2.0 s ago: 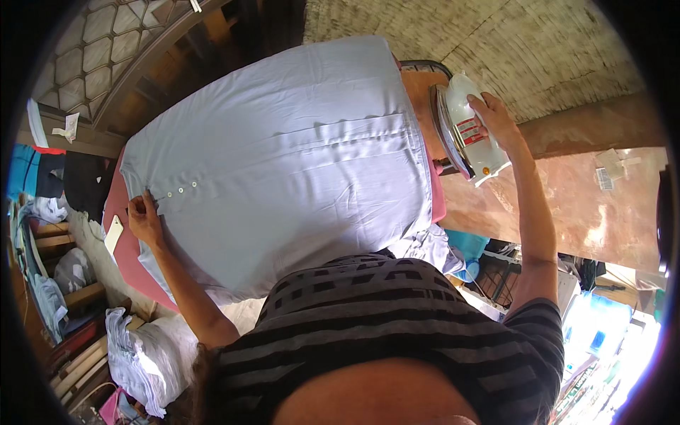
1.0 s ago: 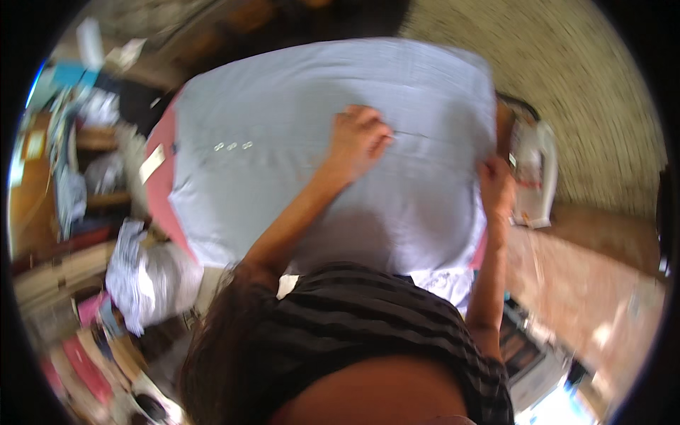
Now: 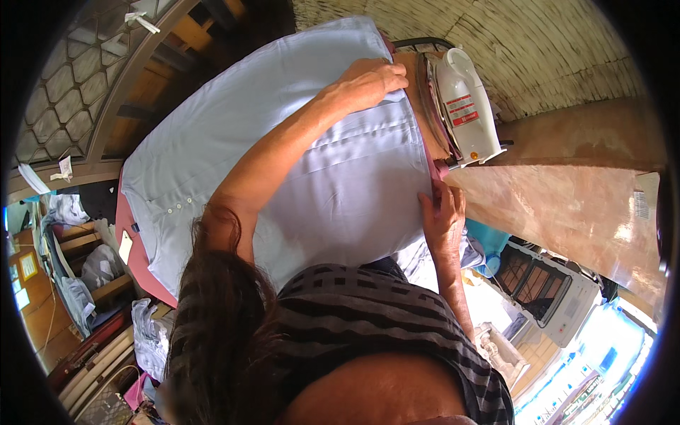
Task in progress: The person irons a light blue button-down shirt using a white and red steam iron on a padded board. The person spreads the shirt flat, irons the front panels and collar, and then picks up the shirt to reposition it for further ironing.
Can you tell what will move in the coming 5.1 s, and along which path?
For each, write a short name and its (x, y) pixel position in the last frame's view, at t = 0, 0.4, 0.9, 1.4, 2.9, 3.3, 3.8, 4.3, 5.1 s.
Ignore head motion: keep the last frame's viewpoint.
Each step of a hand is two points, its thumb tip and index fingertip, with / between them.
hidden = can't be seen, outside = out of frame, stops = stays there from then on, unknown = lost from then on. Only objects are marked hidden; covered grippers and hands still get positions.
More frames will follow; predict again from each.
light blue button shirt: (292, 175) (292, 175) (268, 162) (236, 197) (249, 206) (248, 212) (236, 198) (258, 179) (246, 188)
left hand: (383, 83)/(405, 84) (389, 79)/(398, 76) (402, 88)/(405, 79) (167, 261)/(156, 258) (165, 273)/(168, 280) (174, 289)/(178, 296) (136, 225)/(129, 225) (134, 158)/(131, 163) (137, 174)/(131, 173)
right hand: (425, 198)/(437, 180) (423, 186)/(434, 174) (448, 181)/(453, 177) (344, 165)/(338, 153) (440, 168)/(444, 158) (449, 177)/(453, 172) (414, 113)/(420, 98) (357, 13)/(377, 10) (366, 4)/outside

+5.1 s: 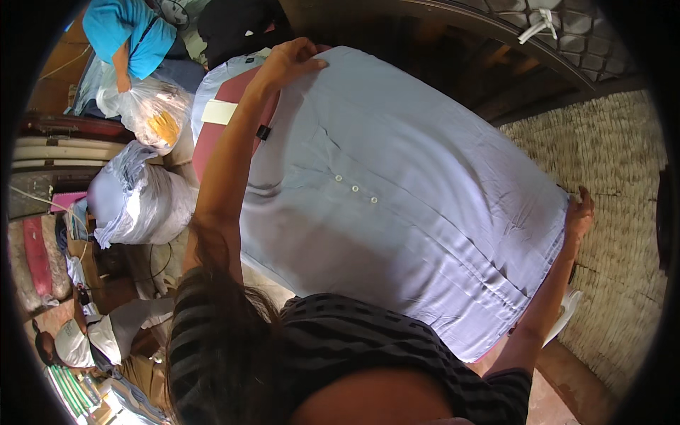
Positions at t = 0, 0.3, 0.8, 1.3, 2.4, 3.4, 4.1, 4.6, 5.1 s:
light blue button shirt: (404, 212) (403, 205) (401, 196) (407, 198) (410, 188) (415, 200) (415, 200) (413, 209) (405, 236)
white and red steam iron: (564, 314) (564, 314) (564, 314) (564, 314) (564, 314) (564, 314) (564, 314) (547, 300) (540, 315)
left hand: (321, 68)/(312, 56) (308, 79)/(299, 69) (303, 79)/(296, 73) (244, 185)/(235, 181) (301, 206)/(290, 182) (303, 186)/(292, 172) (373, 220)/(372, 213) (471, 289)/(487, 272) (367, 185)/(367, 172)
right hand: (574, 193)/(580, 185) (421, 90)/(416, 76) (338, 50)/(332, 46) (303, 76)/(294, 64) (325, 130)/(320, 122) unknown

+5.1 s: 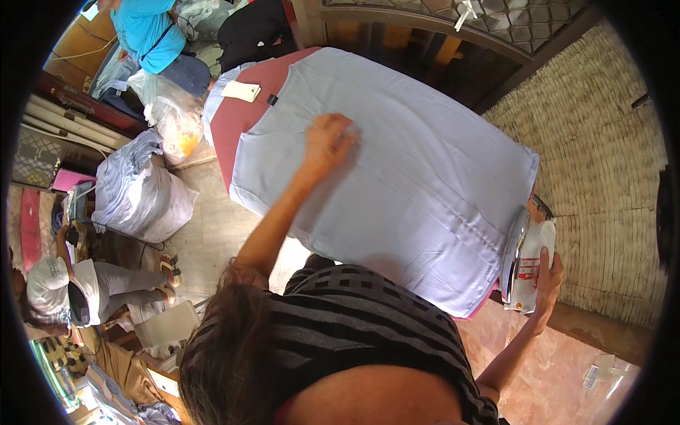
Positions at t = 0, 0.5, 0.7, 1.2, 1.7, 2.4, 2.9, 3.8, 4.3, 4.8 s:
light blue button shirt: (382, 178) (371, 162) (365, 153) (358, 133) (360, 142) (359, 153) (353, 145) (368, 162) (362, 153) (356, 150)
white and red steam iron: (527, 261) (411, 110) (380, 89) (347, 69) (340, 63) (351, 68) (341, 70) (340, 71) (385, 94) (379, 91)
left hand: (350, 135)/(350, 124) (297, 69)/(296, 65) (295, 71)/(293, 70) (292, 66)/(289, 66) (291, 65)/(288, 68) (296, 67)/(292, 69) (307, 80)/(306, 76) (365, 134)/(365, 128) (311, 99)/(304, 101) (307, 101)/(301, 103)
right hand: (543, 250)/(540, 257) (405, 86)/(422, 91) (364, 66)/(384, 69) (326, 45)/(347, 48) (321, 40)/(340, 42) (326, 44)/(348, 51) (316, 51)/(332, 50) (308, 49)/(322, 49) (364, 74)/(379, 78) (357, 74)/(371, 77)

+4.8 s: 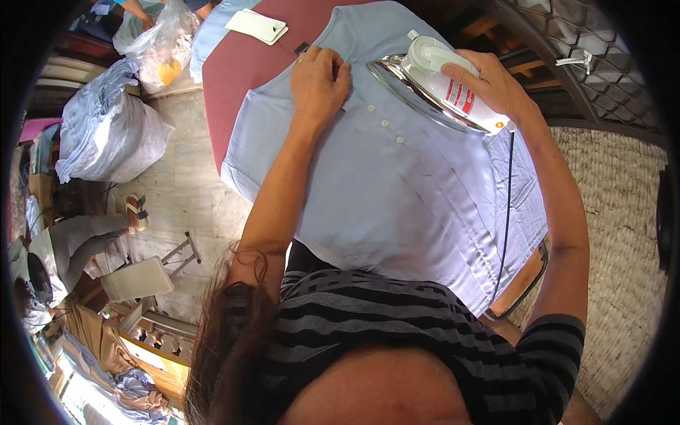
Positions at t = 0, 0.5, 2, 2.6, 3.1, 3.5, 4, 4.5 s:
white and red steam iron: (446, 87) (436, 81) (445, 105) (432, 102) (425, 90) (427, 93) (460, 95) (400, 45)
left hand: (347, 66)/(337, 66) (348, 65)/(339, 65) (337, 74)/(361, 64) (334, 70)/(354, 60) (336, 65)/(347, 53) (333, 67)/(335, 57) (359, 93)/(362, 81) (399, 136)/(403, 115)
right hand: (441, 66)/(447, 71) (432, 57)/(438, 60) (447, 89)/(460, 95) (433, 88)/(446, 93) (423, 73)/(435, 75) (433, 78)/(441, 81) (470, 72)/(473, 79) (396, 34)/(407, 28)

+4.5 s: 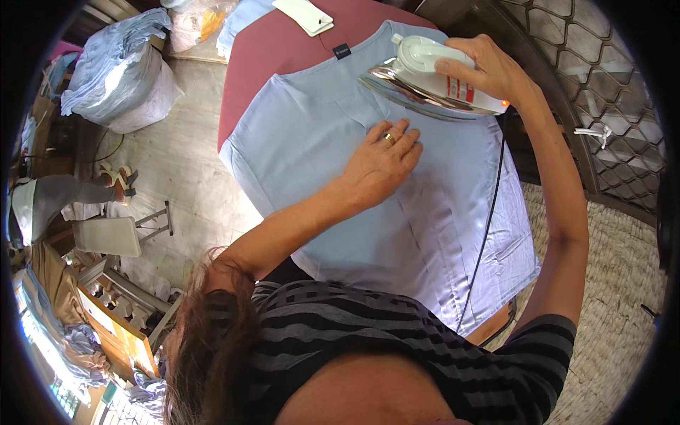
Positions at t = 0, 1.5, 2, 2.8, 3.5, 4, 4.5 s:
light blue button shirt: (404, 197) (398, 201) (399, 193) (399, 179) (392, 171) (374, 173) (370, 181)
white and red steam iron: (436, 79) (418, 94) (430, 107) (439, 109) (390, 87) (357, 82) (316, 88)
left hand: (406, 165)/(417, 146) (336, 99)/(336, 90) (351, 102)/(345, 95) (357, 86)/(348, 86) (310, 74)/(307, 69) (278, 72)/(281, 55) (254, 121)/(240, 130)
right hand: (437, 67)/(447, 64) (416, 59)/(431, 68) (429, 73)/(443, 92) (452, 101)/(463, 104) (399, 83)/(411, 78) (357, 70)/(377, 69) (304, 73)/(333, 73)

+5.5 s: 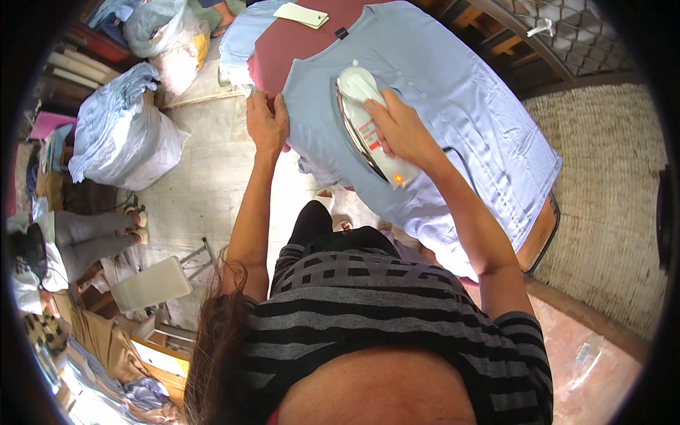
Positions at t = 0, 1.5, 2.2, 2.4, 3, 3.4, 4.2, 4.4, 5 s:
light blue button shirt: (436, 127) (415, 117) (414, 115) (413, 116) (414, 115) (416, 115) (416, 108) (416, 108) (410, 110)
white and red steam iron: (370, 127) (413, 57) (424, 61) (420, 62) (424, 67) (422, 69) (393, 49) (402, 48) (383, 52)
left hand: (282, 97)/(273, 98) (347, 64)/(344, 61) (346, 62)/(344, 59) (345, 62)/(343, 59) (348, 62)/(344, 60) (348, 64)/(344, 60) (331, 66)/(325, 61) stops
right hand: (368, 105)/(377, 115) (404, 42)/(418, 44) (410, 42)/(423, 50) (414, 46)/(426, 51) (425, 56)/(433, 57) (426, 56)/(435, 58) (398, 39)/(406, 36) (404, 41)/(412, 37) (388, 45)/(393, 40)

